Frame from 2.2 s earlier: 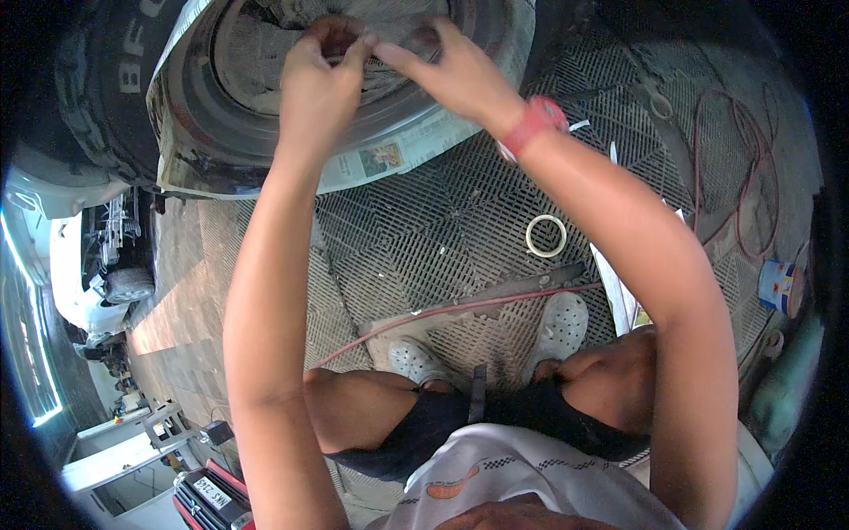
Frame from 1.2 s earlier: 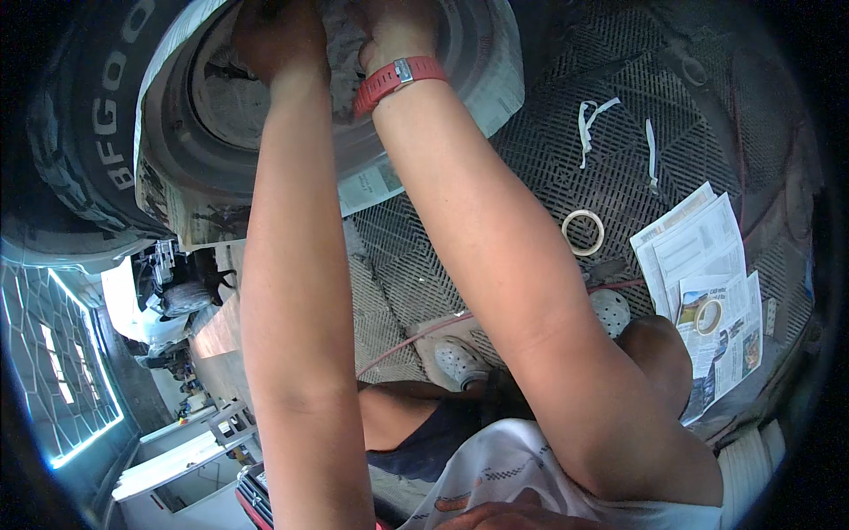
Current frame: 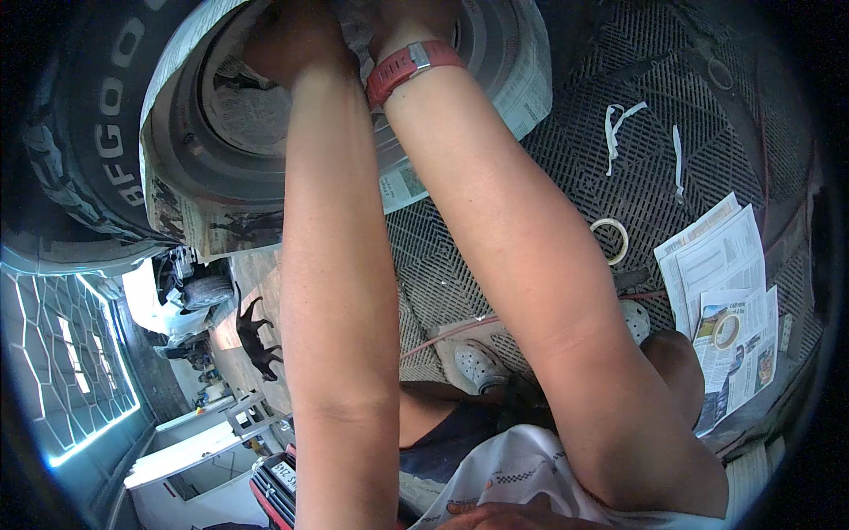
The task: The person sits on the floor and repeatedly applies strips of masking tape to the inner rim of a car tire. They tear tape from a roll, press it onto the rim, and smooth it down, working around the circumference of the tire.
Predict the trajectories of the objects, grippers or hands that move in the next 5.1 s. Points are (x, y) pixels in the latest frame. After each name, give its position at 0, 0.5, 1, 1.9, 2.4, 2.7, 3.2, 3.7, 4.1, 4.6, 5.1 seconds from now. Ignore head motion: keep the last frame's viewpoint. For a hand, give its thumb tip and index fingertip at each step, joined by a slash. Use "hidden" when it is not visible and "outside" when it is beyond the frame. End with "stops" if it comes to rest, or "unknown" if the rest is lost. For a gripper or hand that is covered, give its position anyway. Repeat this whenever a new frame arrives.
left hand: outside/(279, 4) outside (332, 15)/outside (302, 30)/(276, 9) outside outside/(286, 4) outside/(282, 3) outside outside outside outside

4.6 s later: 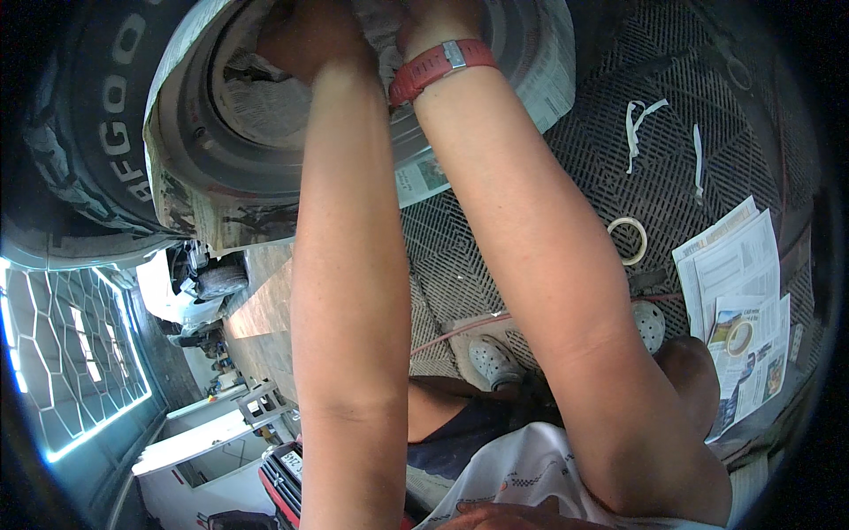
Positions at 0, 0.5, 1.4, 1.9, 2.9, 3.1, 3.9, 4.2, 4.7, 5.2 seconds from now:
left hand: outside outside (354, 14)/outside (361, 24)/outside (381, 19)/outside (373, 20)/outside (371, 20)/outside (373, 17)/outside (387, 9)/outside outside

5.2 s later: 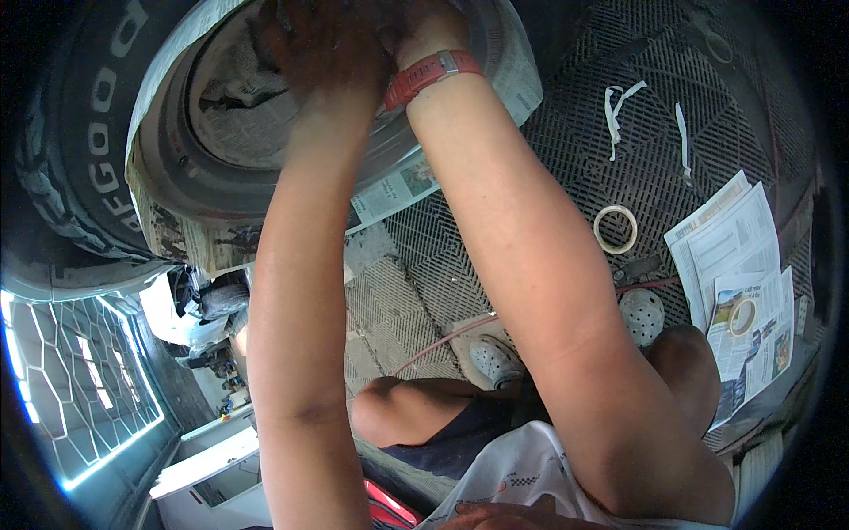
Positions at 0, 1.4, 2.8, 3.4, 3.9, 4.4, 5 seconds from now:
left hand: (366, 9)/outside (368, 61)/(378, 17) (408, 257)/(399, 226) (410, 256)/(402, 225) (407, 263)/(397, 232) (404, 276)/(394, 244) (410, 278)/(401, 245)
right hand: outside (396, 16)/(401, 8) (331, 15)/(352, 6) (331, 28)/outside (394, 35)/outside (334, 30)/outside (314, 51)/outside

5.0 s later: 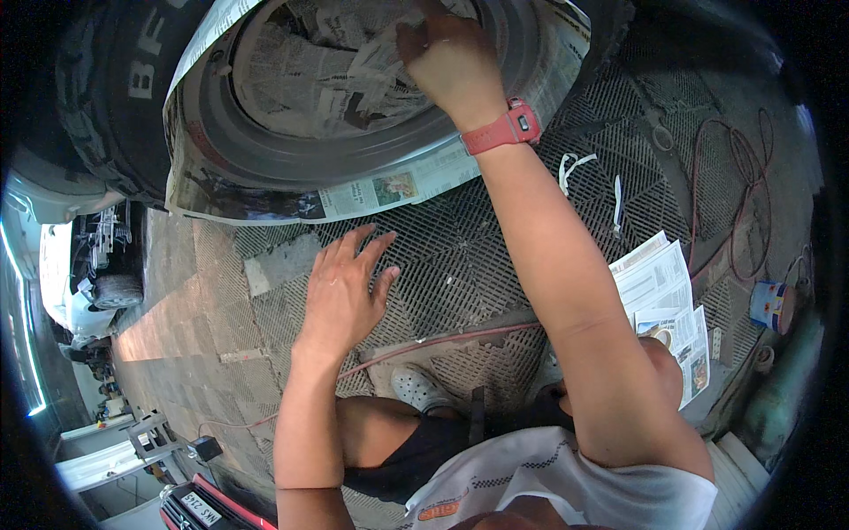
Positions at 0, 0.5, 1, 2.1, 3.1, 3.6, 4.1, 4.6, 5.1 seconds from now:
masking tape roll: hidden hidden (551, 267) (434, 247) (555, 278) stops
strip of masking tape: hidden hidden hidden hidden (398, 210) (420, 90) (460, 43) hidden hidden
left hand: (390, 270)/(388, 235) (379, 275)/(377, 240) (413, 283)/(415, 247) (386, 222)/(382, 222) (383, 203)/(376, 193) (399, 67)/(390, 48) (458, 32)/(447, 22) (462, 22)/(445, 10) (461, 23)/(444, 16)
right hand: (405, 29)/outside (384, 29)/outside (569, 283)/(561, 277) (438, 264)/(427, 229) (533, 266)/(524, 246) (415, 86)/(421, 77) (469, 55)/(468, 56) (469, 37)/(471, 38) (454, 37)/(454, 33)

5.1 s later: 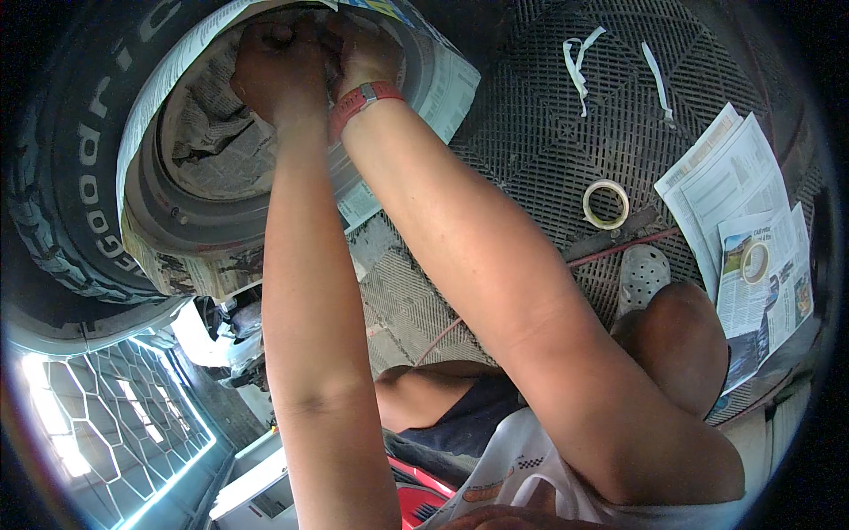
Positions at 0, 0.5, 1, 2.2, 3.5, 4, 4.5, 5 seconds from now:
left hand: (306, 22)/(287, 32) (303, 21)/(285, 37) (298, 16)/(279, 35) (307, 57)/(309, 26) (304, 63)/(323, 31) (315, 70)/(327, 42) (323, 72)/(338, 46) (324, 62)/(341, 37)
right hand: (330, 22)/(333, 14) (309, 34)/(329, 36) (316, 41)/(332, 37) (326, 29)/(337, 16) (318, 40)/(326, 30) (319, 67)/(321, 45) (365, 41)/(349, 43) (342, 44)/(347, 41)

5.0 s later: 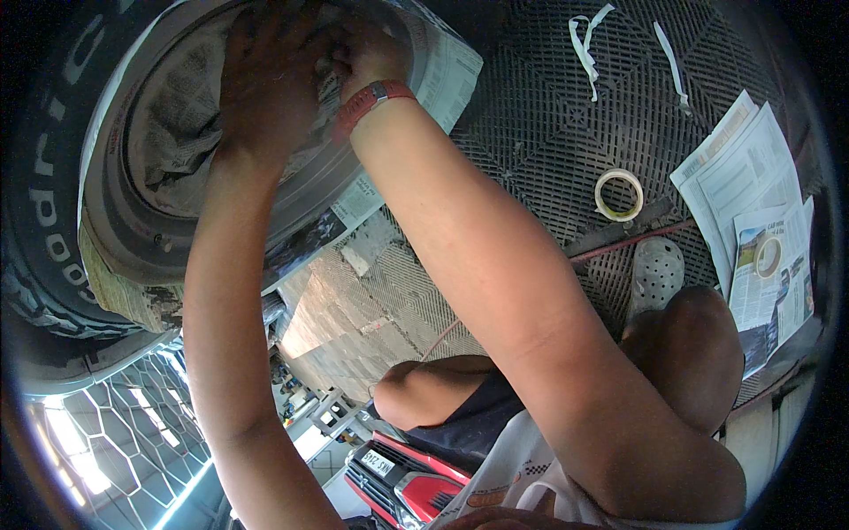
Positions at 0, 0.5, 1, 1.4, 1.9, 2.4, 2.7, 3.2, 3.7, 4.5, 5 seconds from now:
masking tape roll: (618, 195) (618, 195) (618, 195) (618, 195) (618, 195) (618, 195) (618, 195) (618, 195) (618, 195) (574, 171) (461, 193)
left hand: (300, 59)/(316, 29) (323, 53)/(343, 23) (323, 65)/(336, 34) (326, 69)/(336, 33) (332, 79)/(344, 41) (359, 85)/(346, 63) (337, 86)/(347, 53) (331, 65)/(327, 18) (315, 61)/(298, 11) (473, 175)/(476, 166) (445, 180)/(441, 167)
right hand: (322, 35)/(327, 32) (331, 27)/(331, 21) (345, 30)/(348, 23) (350, 25)/(333, 22) (340, 26)/(331, 25) (385, 75)/(382, 78) (390, 99)/(385, 108) (408, 95)/(407, 104) (461, 175)/(466, 171) (570, 191)/(571, 176) (460, 188)/(459, 177)

